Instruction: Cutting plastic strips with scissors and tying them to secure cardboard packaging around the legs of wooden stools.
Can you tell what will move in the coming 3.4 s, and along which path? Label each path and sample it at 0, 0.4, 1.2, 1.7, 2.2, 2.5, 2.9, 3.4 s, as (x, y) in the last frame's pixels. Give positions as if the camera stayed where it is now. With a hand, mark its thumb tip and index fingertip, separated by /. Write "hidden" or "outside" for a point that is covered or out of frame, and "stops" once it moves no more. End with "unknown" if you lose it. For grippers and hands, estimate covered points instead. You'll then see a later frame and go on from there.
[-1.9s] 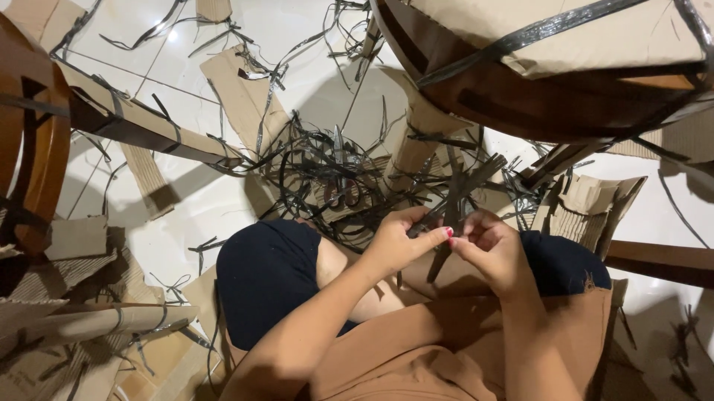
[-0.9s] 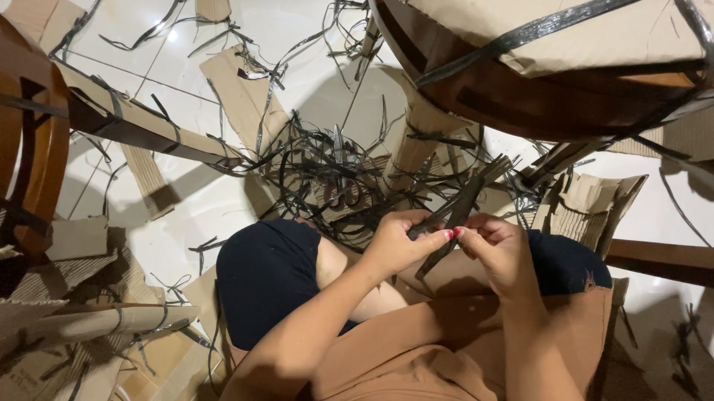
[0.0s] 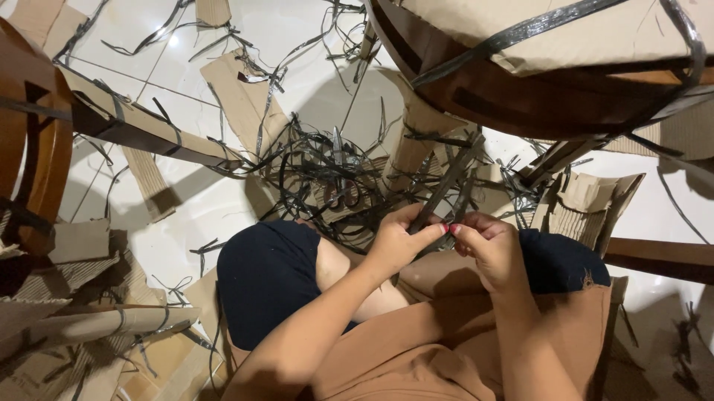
bunch of black plastic strips: (440, 194) (418, 202) (374, 210) (338, 184) (415, 231) (401, 219) (391, 196) (389, 195)
left hand: (444, 229)/(440, 223) (440, 216)/(436, 214) (377, 177)/(382, 174) (343, 168)/(349, 166) (451, 258)/(429, 225) (403, 246)/(402, 238) (390, 200)/(399, 203) (404, 195)/(407, 193)
right hand: (454, 228)/(453, 228) (457, 229)/(456, 226) (457, 243)/(456, 236) (465, 210)/(467, 220) (438, 214)/(431, 218) (432, 207)/(435, 216) (411, 210)/(416, 205) (421, 213)/(412, 205)

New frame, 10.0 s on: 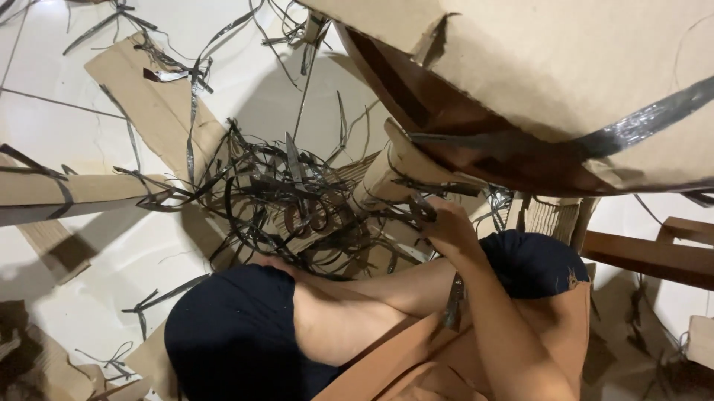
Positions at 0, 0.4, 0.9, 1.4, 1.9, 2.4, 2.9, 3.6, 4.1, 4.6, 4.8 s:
bunch of black plastic strips: (437, 223) (459, 242) (496, 259) (501, 260) (505, 264) (505, 264) (496, 261) (486, 262) (476, 280) (472, 269) (474, 268)
short black plastic strip: hidden (429, 238) (455, 282) (450, 279) (450, 275) (451, 278) (444, 272) (437, 270) (435, 282) (439, 280) (440, 278)
left hand: outside/(200, 374) (398, 256)/(412, 242) (455, 291)/(452, 268) (452, 286)/(444, 265) (447, 284)/(435, 254) (446, 291)/(429, 243) (439, 283)/(423, 242) (434, 281)/(417, 237) stops
right hand: (414, 227)/(426, 221) (421, 252)/(427, 259) (443, 281)/(452, 278) (448, 276)/(451, 276) (453, 275)/(455, 275) (456, 269)/(457, 270) (446, 270)/(449, 265) (440, 271)/(443, 264) (442, 283)/(443, 277) (446, 276)/(446, 287) (447, 278)/(454, 302)

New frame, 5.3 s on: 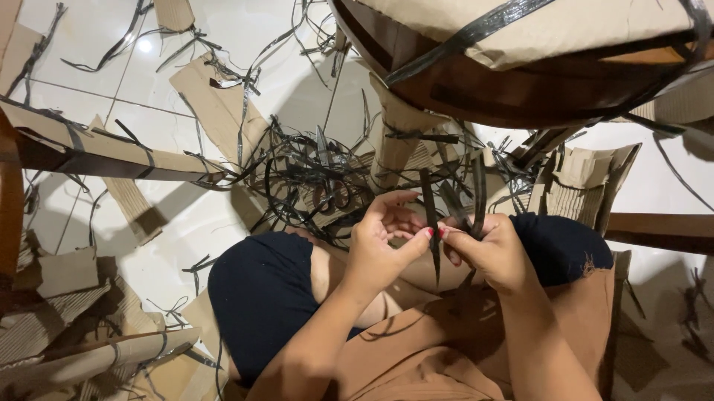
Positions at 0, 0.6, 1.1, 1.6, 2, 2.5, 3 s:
bunch of black plastic strips: (476, 221) (478, 220) (473, 218) (451, 224) (458, 219) (468, 215) (467, 212)
left hand: (429, 232)/(412, 195) (432, 234)/(414, 194) (429, 228)/(415, 199) (420, 223)/(408, 196) (417, 223)/(411, 192) (428, 226)/(428, 214) (422, 229)/(412, 207)
right hand: (438, 232)/(440, 243) (437, 230)/(436, 239) (436, 225)/(438, 234) (425, 224)/(441, 240) (432, 220)/(446, 243) (433, 219)/(434, 220) (435, 220)/(432, 218)

